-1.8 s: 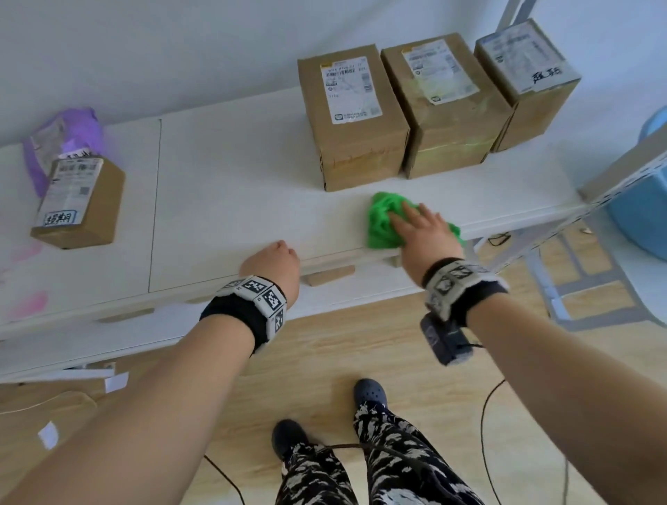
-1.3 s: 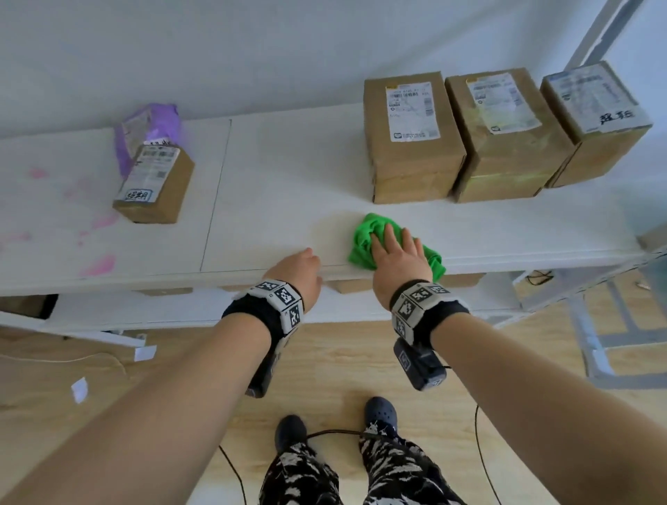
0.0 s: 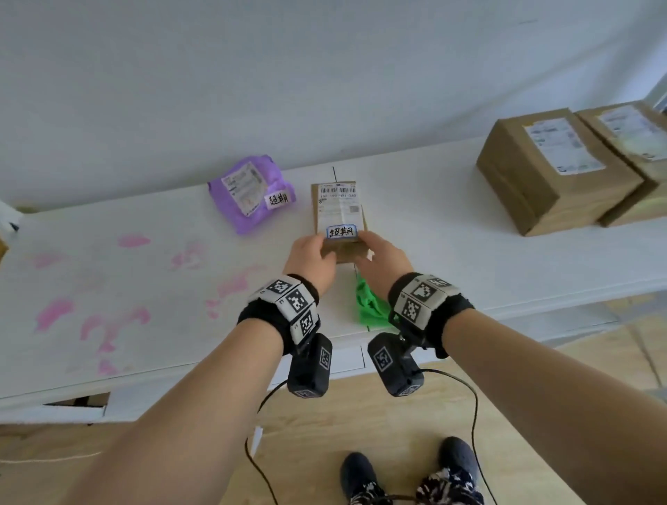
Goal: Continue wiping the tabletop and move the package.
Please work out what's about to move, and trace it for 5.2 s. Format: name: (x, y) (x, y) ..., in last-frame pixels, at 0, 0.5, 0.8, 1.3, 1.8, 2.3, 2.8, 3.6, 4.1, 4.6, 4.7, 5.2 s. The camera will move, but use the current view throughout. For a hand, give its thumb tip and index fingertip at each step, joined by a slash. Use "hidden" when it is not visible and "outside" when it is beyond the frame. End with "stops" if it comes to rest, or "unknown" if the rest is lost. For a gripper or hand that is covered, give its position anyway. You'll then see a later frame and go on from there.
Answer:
green cloth: (372, 302) (372, 302) (378, 284) (295, 316) (185, 332) (177, 310) (183, 326) (183, 326) (183, 326) (183, 326) (165, 334) (98, 352)
small cardboard box with blue-edged sticker: (339, 219) (412, 211) (416, 215) stops
purple mailer package: (250, 193) (250, 193) (250, 193) (250, 193) (250, 193) (250, 193) (250, 193) (319, 185) (417, 192) (374, 200) stops
left hand: (331, 252)/(328, 245) (404, 242)/(404, 233) (322, 278)/(320, 266) (237, 361)/(219, 346) (165, 360)/(160, 337) (162, 333)/(162, 339) (208, 263)/(206, 253) (307, 230)/(311, 212) (370, 246)/(375, 224) (202, 279)/(210, 268) (171, 305)/(180, 292) (102, 394)/(104, 371)
right hand: (360, 253)/(355, 232) (438, 251)/(434, 219) (370, 310)/(348, 283) (316, 329)/(277, 307) (226, 346)/(199, 314) (221, 326)/(200, 296) (247, 208)/(259, 194) (342, 207)/(341, 211) (434, 221)/(450, 199) (222, 321)/(216, 298) (198, 356)/(193, 323) (169, 358)/(135, 332)

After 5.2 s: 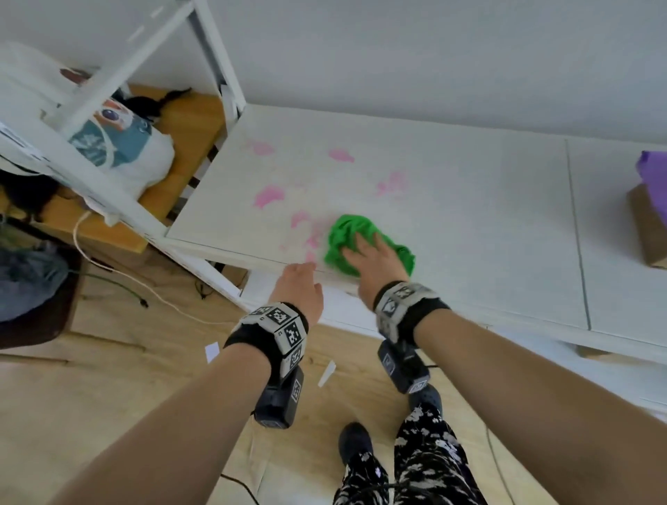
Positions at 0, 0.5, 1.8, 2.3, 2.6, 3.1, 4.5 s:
green cloth: (360, 243) (355, 207) (278, 238) (350, 242) (412, 178) (401, 181) (430, 270)
left hand: (315, 280)/(311, 262) (283, 282)/(279, 250) (253, 290)/(258, 249) (307, 270)/(316, 237) (327, 247)/(329, 231) (318, 254)/(324, 237) (332, 274)/(342, 245)
right hand: (368, 273)/(341, 238) (367, 240)/(352, 209) (314, 256)/(284, 241) (381, 264)/(347, 241) (429, 202)/(415, 180) (425, 198)/(403, 181) (447, 295)/(416, 258)

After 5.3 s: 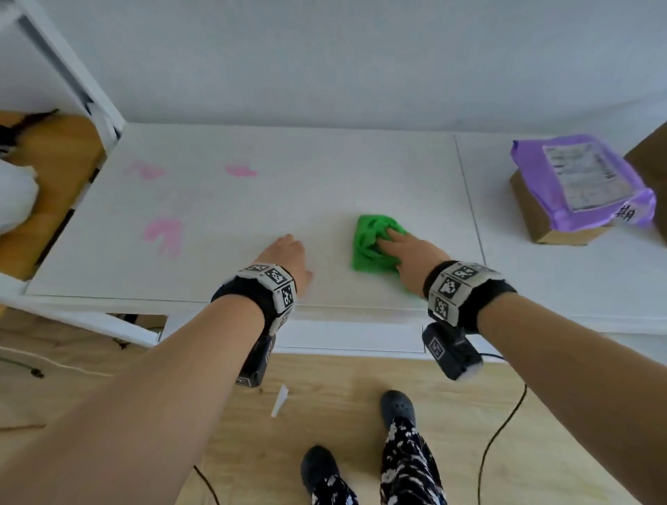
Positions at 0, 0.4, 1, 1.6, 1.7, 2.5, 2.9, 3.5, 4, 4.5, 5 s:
green cloth: (377, 242) (360, 185) (380, 142) (349, 142) (308, 159) (259, 234) (198, 239) (132, 226) (156, 212) (220, 186) (240, 149)
left hand: (309, 269)/(296, 252) (325, 278)/(301, 244) (322, 264)/(292, 225) (320, 273)/(293, 218) (318, 276)/(293, 219) (243, 294)/(211, 261) (214, 306)/(189, 275) (133, 327)/(123, 280) (122, 332)/(121, 280) (175, 280)/(156, 262) (211, 267)/(160, 230)
right hand: (398, 263)/(371, 236) (371, 205)/(361, 189) (386, 160)/(381, 140) (355, 157)/(352, 141) (325, 178)/(312, 158) (286, 242)/(253, 231) (220, 248)/(199, 240) (151, 239)/(138, 230) (179, 227)/(165, 219) (241, 200)/(219, 189) (257, 163)/(247, 153)

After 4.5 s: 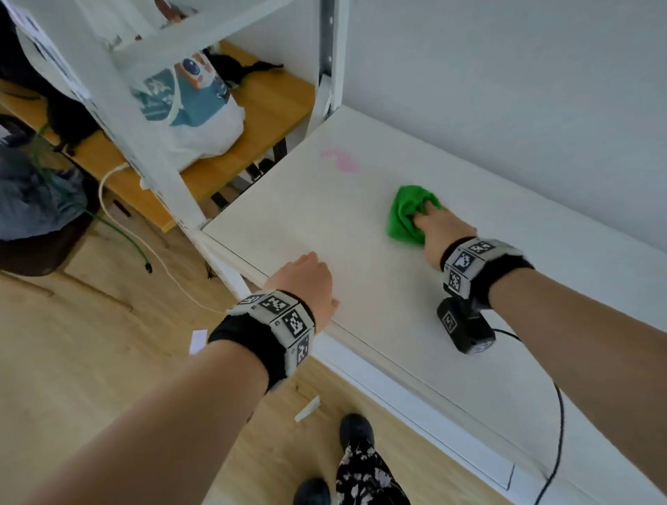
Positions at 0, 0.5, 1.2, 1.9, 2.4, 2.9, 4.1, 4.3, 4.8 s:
green cloth: (412, 212) (448, 181) (458, 172) (386, 150) (303, 165) (298, 133) (229, 213) (219, 275) (262, 292)
left hand: (334, 293)/(319, 260) (369, 296)/(333, 228) (369, 296)/(337, 232) (307, 279)/(255, 217) (303, 277)/(258, 216) (304, 276)/(263, 220) (215, 309)/(210, 308) (216, 311)/(210, 313) (246, 319)/(241, 297)
right hand: (427, 239)/(406, 213) (457, 205)/(447, 187) (469, 199)/(466, 179) (399, 169)/(396, 153) (325, 173)/(312, 163) (320, 142)/(317, 124) (263, 225)/(252, 216) (264, 277)/(230, 264) (295, 300)/(267, 274)

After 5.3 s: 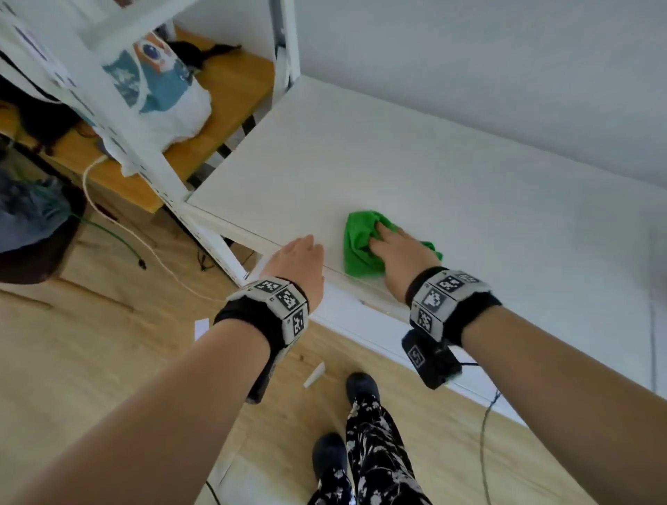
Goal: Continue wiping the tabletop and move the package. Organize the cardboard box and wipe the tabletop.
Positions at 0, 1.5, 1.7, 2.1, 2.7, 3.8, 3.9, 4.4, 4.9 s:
green cloth: (370, 242) outside outside outside outside outside outside outside outside
purple mailer package: hidden outside outside outside (621, 244) stops
left hand: (318, 271)/(317, 241) outside outside (649, 248)/(651, 228) (578, 271)/(567, 252) (647, 414)/(643, 377) outside outside outside
right hand: (391, 264)/(362, 232) outside outside outside (616, 395)/(596, 349) outside outside outside outside

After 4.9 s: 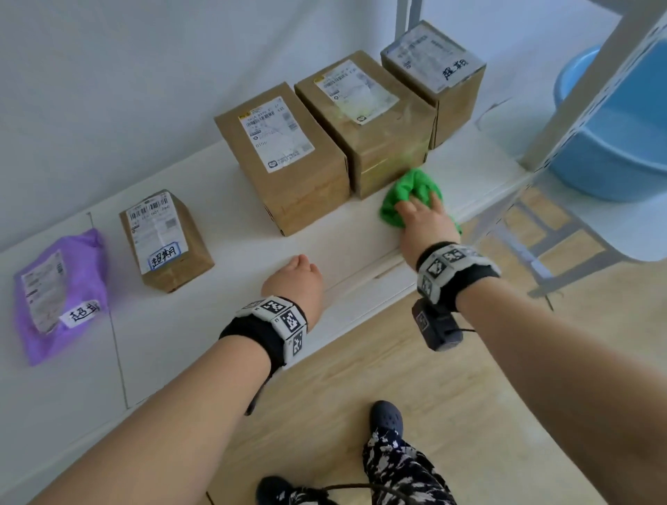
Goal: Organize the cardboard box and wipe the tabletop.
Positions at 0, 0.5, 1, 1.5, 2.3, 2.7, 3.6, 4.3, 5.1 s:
green cloth: (411, 197) (382, 212) (351, 214) (351, 214) (351, 214) (351, 214) (351, 214) (509, 144) (283, 297)
large cardboard box with white label: (283, 156) (283, 156) (281, 150) (235, 179) stops
cardboard box with yellowish tape: (366, 120) (366, 120) (366, 120) (366, 120) (316, 132) (319, 145) stops
cardboard box with grey top and handwriting: (435, 78) (435, 78) (435, 78) (435, 78) (435, 78) (425, 74) (389, 101) stops
left hand: (314, 281)/(309, 256) (309, 276)/(305, 271) (285, 215)/(262, 174) (237, 250)/(211, 215) (276, 237)/(269, 187) (281, 235)/(271, 187) (285, 239)/(272, 189) (317, 292)/(320, 253) (251, 319)/(265, 299)
right hand: (415, 225)/(399, 197) (373, 240)/(370, 225) (320, 207)/(308, 164) (277, 235)/(240, 193) (302, 186)/(312, 140) (404, 115)/(422, 68) (389, 150)/(400, 127) (479, 193)/(466, 166) (335, 296)/(316, 248)

